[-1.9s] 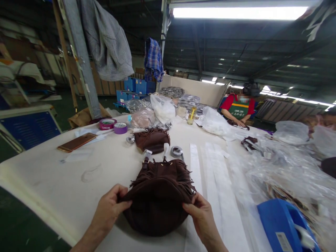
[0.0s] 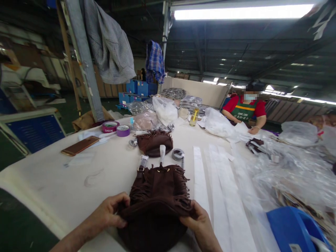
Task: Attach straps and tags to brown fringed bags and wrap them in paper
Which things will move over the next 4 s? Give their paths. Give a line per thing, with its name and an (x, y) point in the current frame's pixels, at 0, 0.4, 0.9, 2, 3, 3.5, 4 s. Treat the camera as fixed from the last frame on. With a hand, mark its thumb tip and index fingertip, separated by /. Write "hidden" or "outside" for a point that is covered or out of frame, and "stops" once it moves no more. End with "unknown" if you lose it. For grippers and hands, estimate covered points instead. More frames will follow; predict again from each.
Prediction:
brown fringed bag: (156, 207) (155, 206) (158, 203) (162, 204) (162, 200) stops
left hand: (121, 224)/(124, 212) (129, 207)/(119, 209) (126, 210)/(122, 211) (129, 215)/(139, 207) (138, 215)/(146, 197) (156, 217)/(169, 212) unknown
right hand: (180, 217)/(183, 212) (179, 209)/(182, 206) (188, 215)/(186, 215) (188, 214)/(188, 209) (187, 214)/(183, 207) (192, 219)/(191, 206) (163, 214)/(161, 197)

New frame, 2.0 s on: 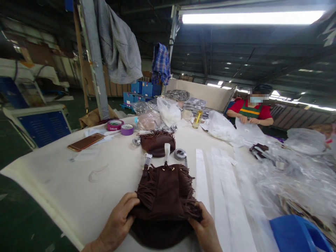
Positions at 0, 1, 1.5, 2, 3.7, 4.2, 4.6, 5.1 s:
brown fringed bag: (164, 203) (165, 199) (166, 196) (165, 197) (163, 194) (165, 196) (168, 195) (165, 197)
left hand: (132, 211)/(142, 204) (141, 211)/(150, 195) (158, 215)/(171, 211) unknown
right hand: (190, 215)/(189, 209) (189, 214)/(185, 208) (194, 220)/(193, 206) (166, 212)/(163, 195) (160, 211)/(164, 195) (162, 214)/(163, 196) (163, 214)/(166, 195) (162, 216)/(164, 199)

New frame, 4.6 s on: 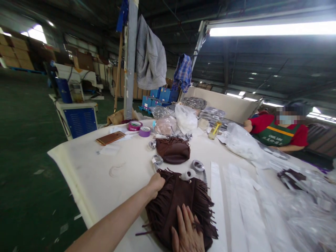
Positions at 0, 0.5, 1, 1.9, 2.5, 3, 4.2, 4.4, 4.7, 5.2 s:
brown fringed bag: (180, 206) (176, 208) (174, 208) (175, 205) (173, 206) (176, 204) (177, 208) (176, 207) (176, 207) (173, 209)
right hand: (172, 227)/(177, 207) (171, 228)/(175, 210) (172, 226)/(176, 210) (165, 228)/(166, 209) (173, 216)/(174, 206) (168, 228)/(164, 213) (167, 229)/(164, 214) (167, 230)/(163, 215) (166, 231)/(164, 214) (166, 238)/(159, 219)

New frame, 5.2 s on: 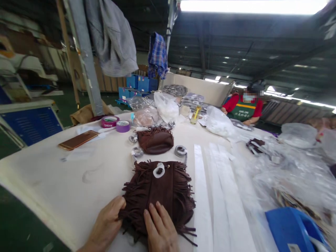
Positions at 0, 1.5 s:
left hand: (122, 211)/(123, 216) (162, 202)/(167, 188)
right hand: (156, 226)/(147, 211) (195, 219)/(195, 212)

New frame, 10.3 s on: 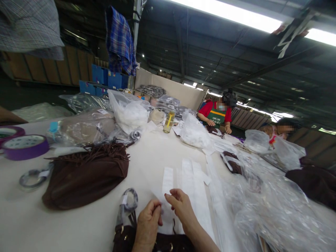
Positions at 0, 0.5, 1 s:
white paper strip: (162, 206) (163, 209) (169, 198)
left hand: (160, 204)/(162, 208) (161, 206)/(162, 207) (166, 212)/(160, 193)
right hand: (168, 194)/(169, 194) (167, 196)/(170, 202) (173, 195)/(174, 194)

